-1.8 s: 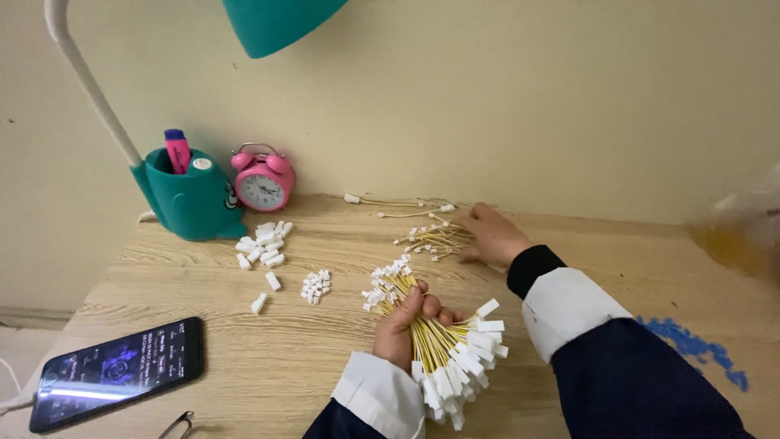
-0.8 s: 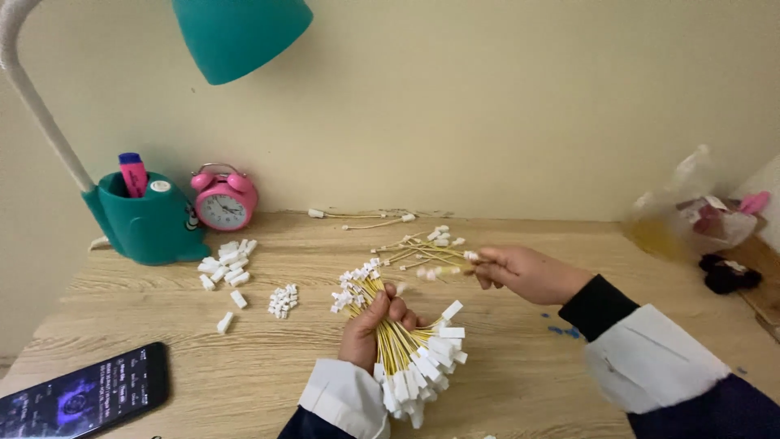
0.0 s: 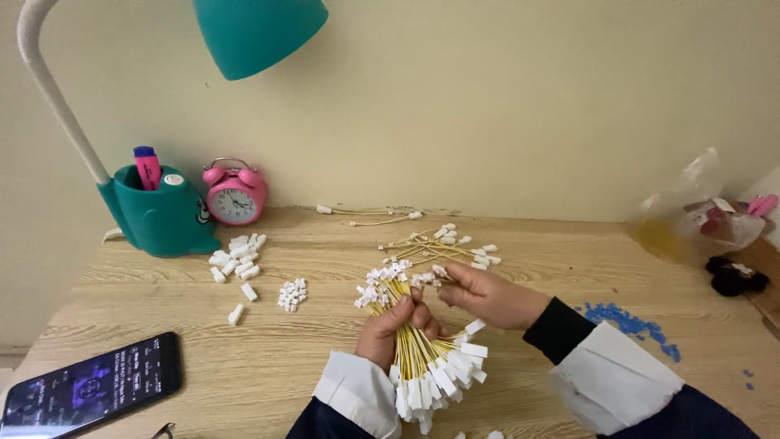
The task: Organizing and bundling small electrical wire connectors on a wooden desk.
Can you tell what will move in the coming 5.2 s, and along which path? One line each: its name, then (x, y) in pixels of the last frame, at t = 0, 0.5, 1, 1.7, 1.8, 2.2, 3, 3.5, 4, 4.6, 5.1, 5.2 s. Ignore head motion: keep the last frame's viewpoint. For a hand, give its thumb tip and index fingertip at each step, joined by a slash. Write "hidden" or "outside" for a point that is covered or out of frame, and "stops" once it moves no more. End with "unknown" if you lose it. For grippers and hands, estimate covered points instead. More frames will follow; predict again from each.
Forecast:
small bunch of yellow wires with white connectors: (436, 277) (464, 271) (443, 315) (434, 298) (446, 282) (413, 289) hidden hidden hidden hidden hidden hidden
small bunch of yellow wires with white connectors: (436, 246) (436, 246) (436, 246) (436, 246) (436, 246) (436, 246) (425, 246) (432, 252) (452, 258) (473, 248) (484, 280) (472, 299)
left hand: (407, 296)/(423, 298) (408, 299)/(425, 300) (410, 302)/(424, 303) (409, 298)/(418, 301) (409, 298)/(419, 302) (427, 291)/(421, 279) (389, 289)/(397, 291) (391, 290)/(399, 293) (391, 289)/(399, 292) (390, 288)/(398, 288) (391, 291)/(404, 291) (402, 294)/(414, 296)
right hand: (439, 291)/(422, 281) (447, 268)/(443, 281) (444, 311)/(448, 312) (438, 301)/(434, 294) (438, 282)/(454, 301) (396, 274)/(410, 260) (434, 263)/(437, 237) (426, 234)/(426, 225) (454, 265)/(459, 264) (463, 241)/(464, 257) (502, 276)/(480, 271) (491, 286)/(469, 286)

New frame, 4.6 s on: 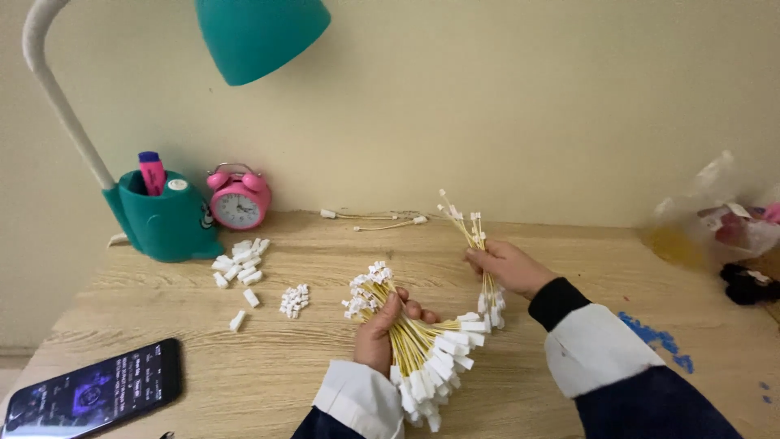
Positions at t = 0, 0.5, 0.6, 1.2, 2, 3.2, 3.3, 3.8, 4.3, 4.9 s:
large bundle of yellow wires with white connectors: (405, 334) (404, 338) (411, 342) (421, 352) (406, 326) (441, 336) (450, 342) (529, 368) outside outside
small bunch of yellow wires with white connectors: (480, 256) (488, 288) (476, 307) (469, 287) hidden hidden hidden hidden hidden hidden
single yellow wire with white connectors: (390, 227) (390, 227) (390, 227) (390, 227) (390, 227) (453, 311) hidden hidden hidden hidden
left hand: (395, 296)/(403, 296) (395, 300)/(409, 300) (406, 303)/(419, 305) (420, 311)/(434, 320) (395, 294)/(414, 298) (446, 301)/(436, 286) (461, 302)/(460, 286) (562, 357)/(553, 337) (609, 396)/(597, 377) outside
right hand: (469, 248)/(471, 264) (509, 285)/(487, 279) (499, 295)/(475, 295) (460, 294)/(464, 302) (403, 260)/(386, 251) (452, 300)/(455, 307) (483, 304)/(465, 302) (626, 344)/(586, 271) outside outside

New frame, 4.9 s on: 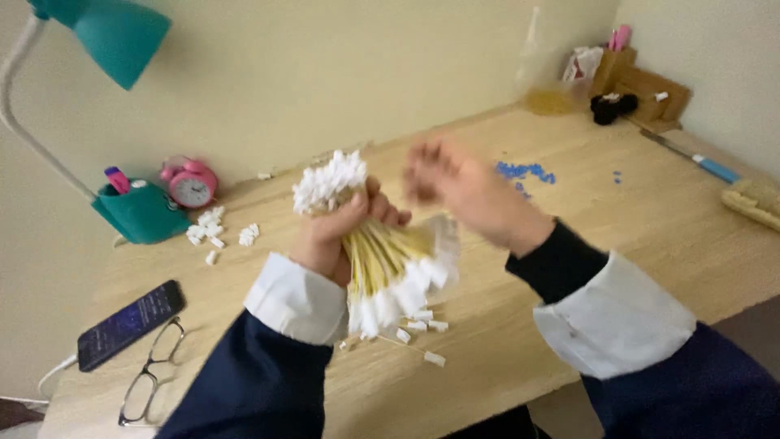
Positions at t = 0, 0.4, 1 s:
large bundle of yellow wires with white connectors: (366, 241) (355, 256) (372, 236)
left hand: (371, 196)/(380, 190) (362, 224)/(368, 215) (411, 295)/(386, 255)
right hand: (420, 148)/(411, 152) (382, 228)/(361, 231) (386, 229)/(370, 221)

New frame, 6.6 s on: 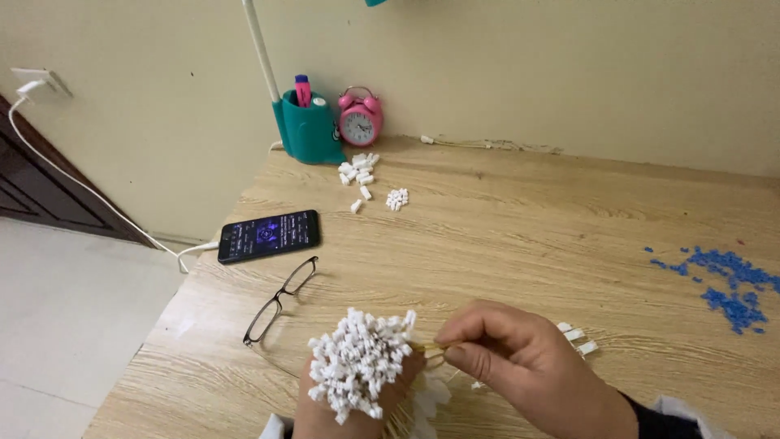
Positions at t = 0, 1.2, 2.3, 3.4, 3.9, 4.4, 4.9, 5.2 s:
large bundle of yellow wires with white connectors: (384, 378) (396, 332) (539, 361) (478, 324) (487, 340) (485, 342) (471, 322) (481, 292)
medium bunch of yellow wires with white connectors: (567, 344) (520, 372) hidden hidden (659, 401) stops
yellow rubber band: (429, 352) hidden (654, 336) (604, 325) (599, 287) (540, 309) (474, 334) hidden
left hand: (410, 433)/(387, 427) (411, 307)/(400, 314) (568, 330)/(568, 290) (532, 322)/(527, 316) (551, 338)/(563, 331) (513, 299)/(508, 323) (500, 307)/(478, 305) (478, 310)/(479, 300)
right hand: (453, 353)/(441, 349) outside/(502, 321) (606, 380)/(557, 252) (529, 398)/(555, 251) (551, 273)/(548, 216) (521, 331)/(518, 323) (521, 406)/(479, 386) (481, 418)/(468, 423)

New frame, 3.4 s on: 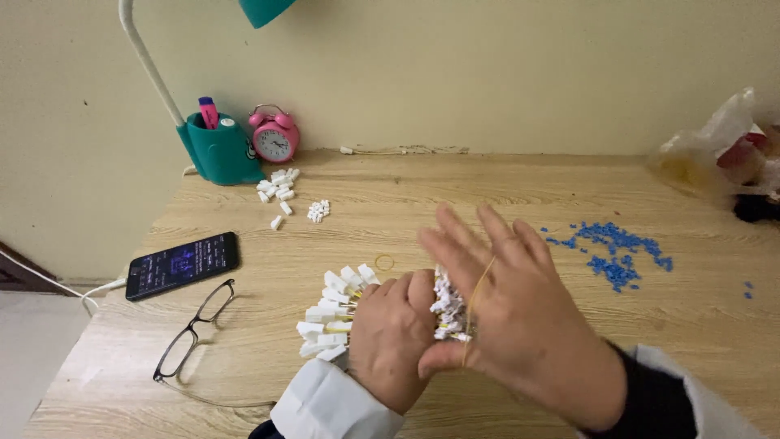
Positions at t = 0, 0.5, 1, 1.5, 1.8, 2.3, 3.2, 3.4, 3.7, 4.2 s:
large bundle of yellow wires with white connectors: (384, 317) (388, 329) (383, 332) (378, 316) (379, 287) (409, 320) (386, 288) (374, 288) (366, 287) (375, 293)
yellow rubber band: (475, 299) (467, 266) (416, 293) (355, 325) hidden hidden (382, 267) (392, 268) (410, 269) (450, 273)
left hand: (432, 307)/(426, 302) (444, 318)/(451, 310) (405, 289)/(402, 311) (405, 298)/(382, 300) (382, 304)/(376, 294) (435, 307)/(433, 256) (387, 287)/(387, 277) (387, 284)/(392, 275) (394, 285)/(400, 261) (376, 292)/(405, 255)
right hand: (428, 375)/(425, 240) (425, 260)/(425, 210) (422, 317)/(421, 311) (396, 381)/(364, 371) (365, 400)/(355, 407) (369, 296)/(378, 227) (419, 265)/(448, 169) (462, 280)/(466, 284) (533, 251)/(469, 244) (440, 295)/(399, 250)

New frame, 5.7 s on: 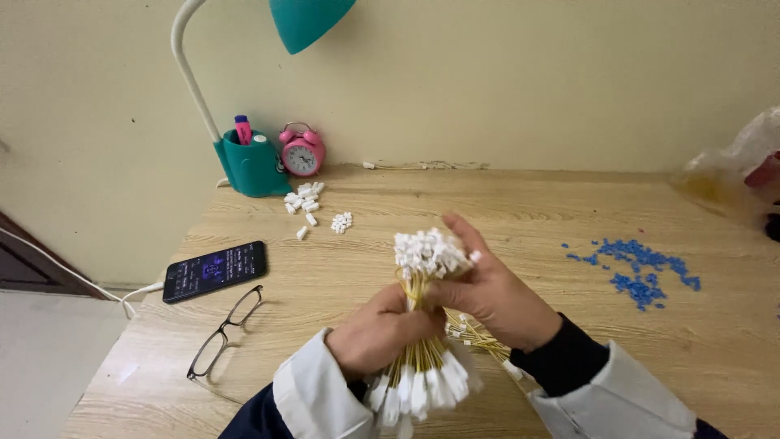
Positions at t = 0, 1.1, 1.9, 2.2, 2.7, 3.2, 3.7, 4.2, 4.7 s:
large bundle of yellow wires with white connectors: (420, 317) (519, 212) (470, 209) stops
medium bunch of yellow wires with white connectors: (481, 341) (481, 341) (481, 341) (481, 341) (481, 341) (478, 331) (475, 324) (477, 321) (474, 340)
yellow rubber band: hidden (404, 271) (444, 284) (462, 290) (469, 325) (500, 330) (487, 316) hidden hidden
left hand: (434, 320)/(433, 322) (362, 267)/(361, 251) (421, 269)/(406, 266) (459, 288)/(451, 297) (470, 323)/(453, 327) (474, 331)/(471, 336) (427, 333)/(427, 313) (433, 260)/(448, 245) (464, 271)/(481, 265)
right hand: (435, 283)/(452, 217) (507, 188)/(548, 158) (470, 247)/(491, 206) (472, 291)/(468, 287) (475, 329)/(467, 334) (482, 367)/(457, 323) (482, 332)/(484, 326) (465, 323)/(479, 335) (451, 323)/(443, 325)

